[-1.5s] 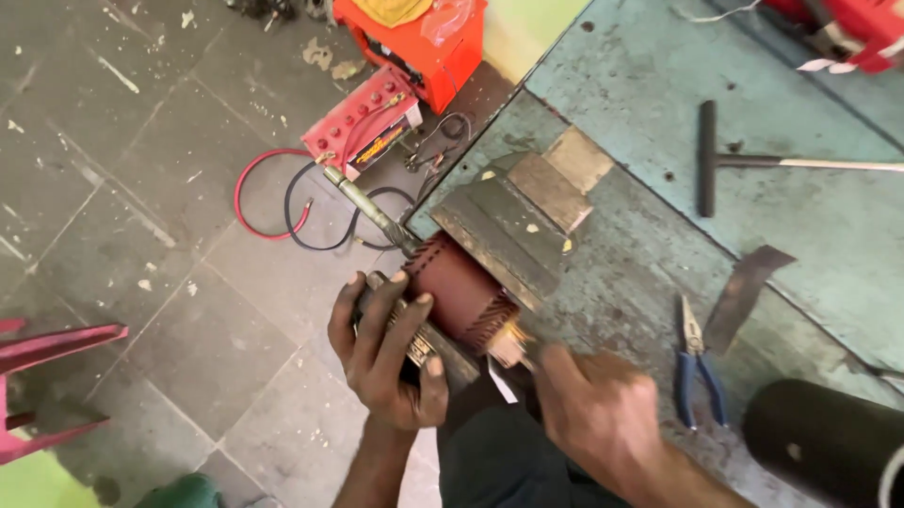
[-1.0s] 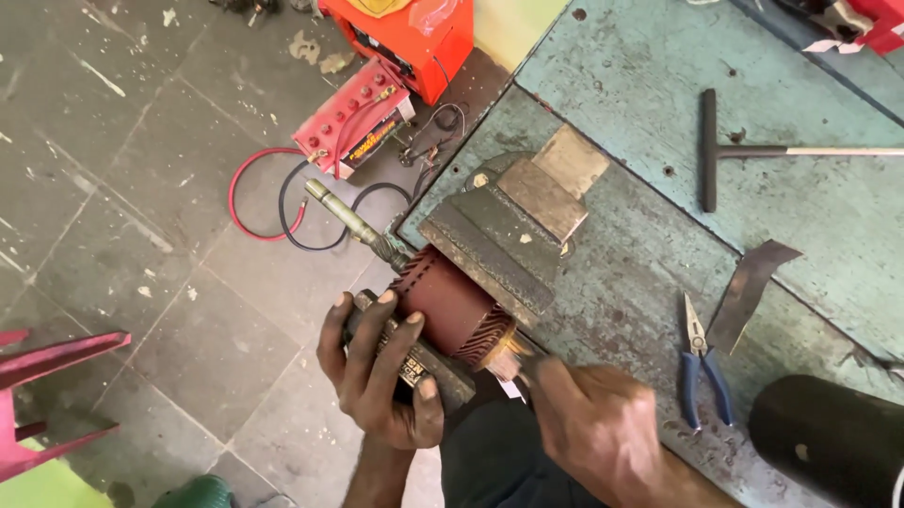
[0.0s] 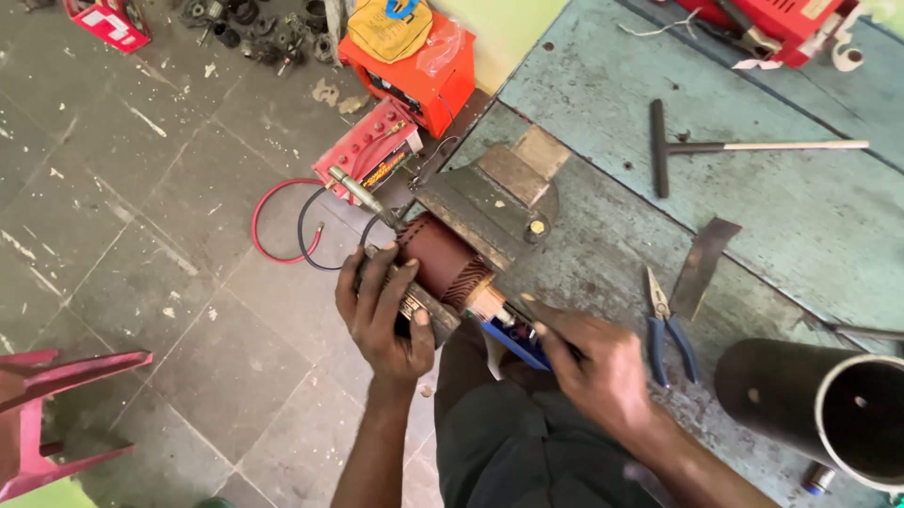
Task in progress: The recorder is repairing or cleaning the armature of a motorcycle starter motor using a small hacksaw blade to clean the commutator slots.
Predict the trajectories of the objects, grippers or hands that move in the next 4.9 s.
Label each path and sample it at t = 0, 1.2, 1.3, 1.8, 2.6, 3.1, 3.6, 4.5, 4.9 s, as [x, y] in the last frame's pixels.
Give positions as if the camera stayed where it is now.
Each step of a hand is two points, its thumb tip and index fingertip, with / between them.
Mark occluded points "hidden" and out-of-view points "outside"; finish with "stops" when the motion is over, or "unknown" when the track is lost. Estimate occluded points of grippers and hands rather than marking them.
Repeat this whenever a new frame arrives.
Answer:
small hacksaw blade: [525, 316] [506, 310] [511, 317] [507, 304] [517, 318] [515, 316] [507, 306] [518, 313] [519, 308]
right hand: [546, 332]/[540, 302] [526, 331]/[528, 337] [517, 333]/[524, 333] [511, 317]/[520, 310] [521, 326]/[532, 319] [524, 326]/[523, 317] [520, 319]/[524, 320] [526, 324]/[522, 297] [526, 322]/[519, 299]

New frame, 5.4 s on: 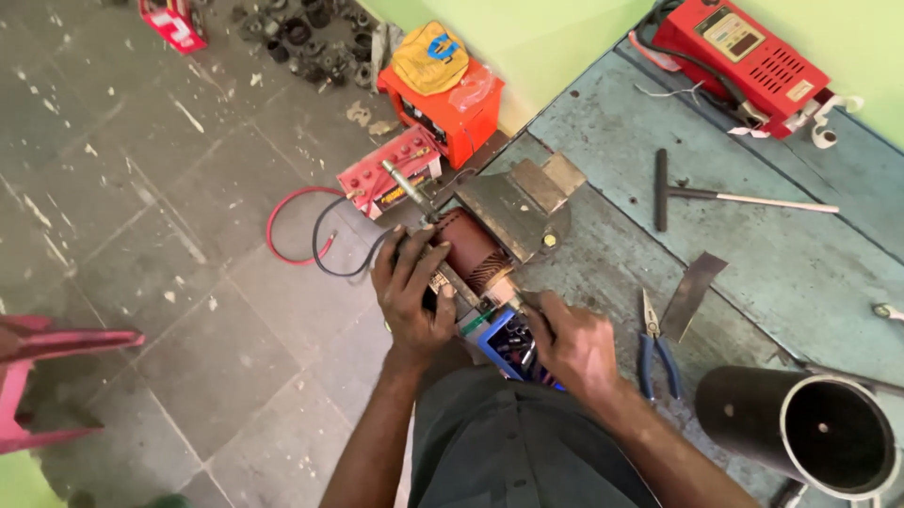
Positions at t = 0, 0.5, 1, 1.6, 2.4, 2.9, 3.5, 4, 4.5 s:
right hand: [526, 306]/[530, 298] [523, 306]/[527, 288] [521, 309]/[533, 304] [531, 312]/[538, 302] [530, 318]/[539, 312] [526, 313]/[537, 308] [543, 313]/[550, 301] [522, 310]/[537, 316] [522, 314]/[534, 313]

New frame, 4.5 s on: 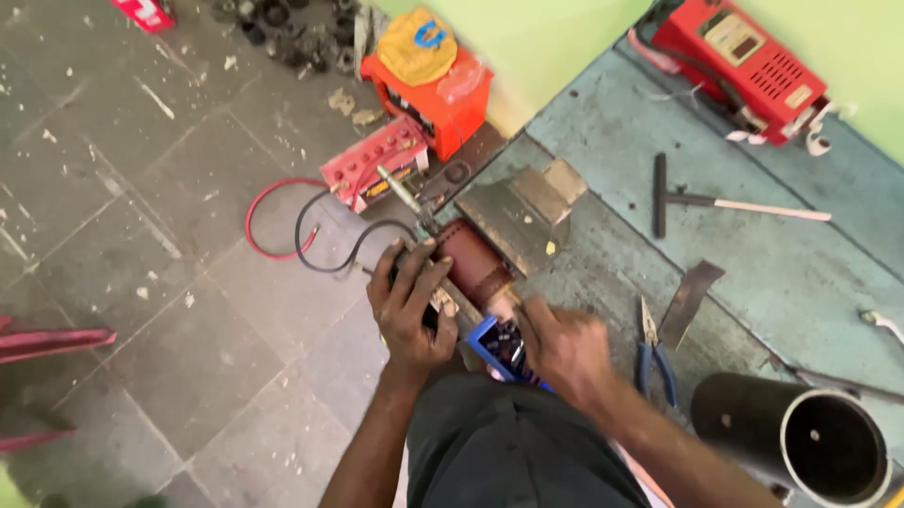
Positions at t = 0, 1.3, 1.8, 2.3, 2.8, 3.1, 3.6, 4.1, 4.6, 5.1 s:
small hacksaw blade: [520, 303] [526, 324] [519, 313] [515, 315] [513, 310] [515, 310] [516, 313] [520, 313] [517, 315] [525, 324]

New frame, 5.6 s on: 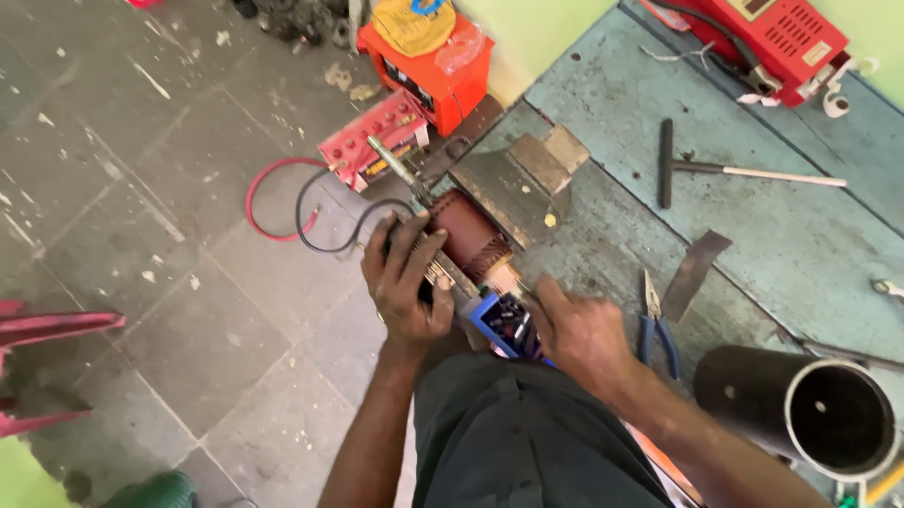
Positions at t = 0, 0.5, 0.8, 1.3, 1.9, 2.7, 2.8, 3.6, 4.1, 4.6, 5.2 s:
small hacksaw blade: [525, 288] [520, 279] [531, 296] [574, 297] [537, 296] [516, 282] [512, 281] [518, 284] [526, 287] [515, 279] [526, 284]
right hand: [524, 300]/[539, 294] [523, 299]/[537, 291] [528, 301]/[546, 299] [566, 308]/[577, 273] [555, 317]/[553, 287] [527, 302]/[526, 296] [532, 299]/[534, 307] [527, 302]/[529, 292] [537, 307]/[533, 277] [530, 296]/[532, 293] [535, 304]/[538, 301]

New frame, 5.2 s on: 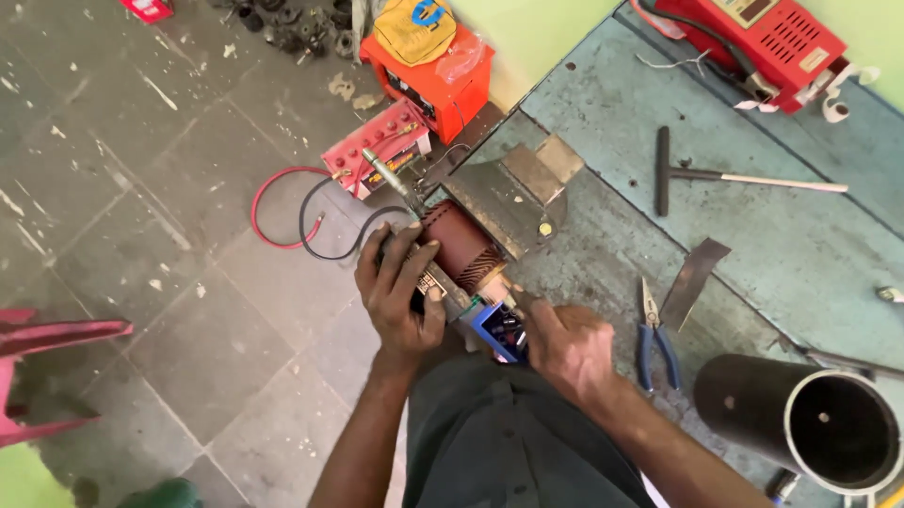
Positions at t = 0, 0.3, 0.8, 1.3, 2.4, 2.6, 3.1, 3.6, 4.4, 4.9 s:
small hacksaw blade: [518, 296] [514, 295] [516, 293] [514, 291] [512, 291] [517, 301] [522, 300] [531, 301] [507, 259] [540, 292]
left hand: [436, 286]/[431, 247] [436, 286]/[432, 245] [435, 287]/[433, 245] [437, 281]/[432, 244] [433, 282]/[428, 243] [434, 281]/[431, 242] [435, 276]/[431, 239] [442, 280]/[433, 239] [474, 191]/[447, 150] [468, 195]/[443, 148]
right hand: [528, 317]/[530, 314] [526, 314]/[526, 311] [526, 314]/[527, 305] [524, 314]/[529, 315] [523, 313]/[526, 307] [521, 321]/[526, 317] [528, 312]/[529, 286] [526, 308]/[541, 307] [515, 274]/[526, 268] [532, 301]/[539, 291]

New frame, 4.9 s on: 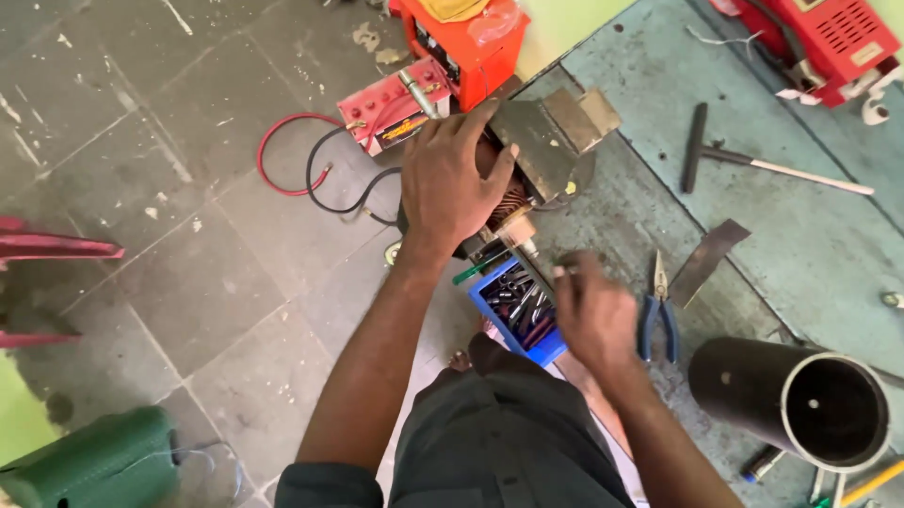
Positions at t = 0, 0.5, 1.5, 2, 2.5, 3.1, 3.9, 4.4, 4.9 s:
small hacksaw blade: [562, 265] [543, 254] [539, 236] [530, 236] [531, 237] [537, 245] [534, 244] [527, 239] [525, 234]
right hand: [553, 273]/[561, 264] [548, 251]/[563, 253] [541, 246]/[554, 243] [537, 253]/[549, 249] [534, 253]/[545, 248] [535, 259]/[547, 252] [538, 264]/[550, 259] [531, 260]/[542, 253] [528, 257]/[542, 255]

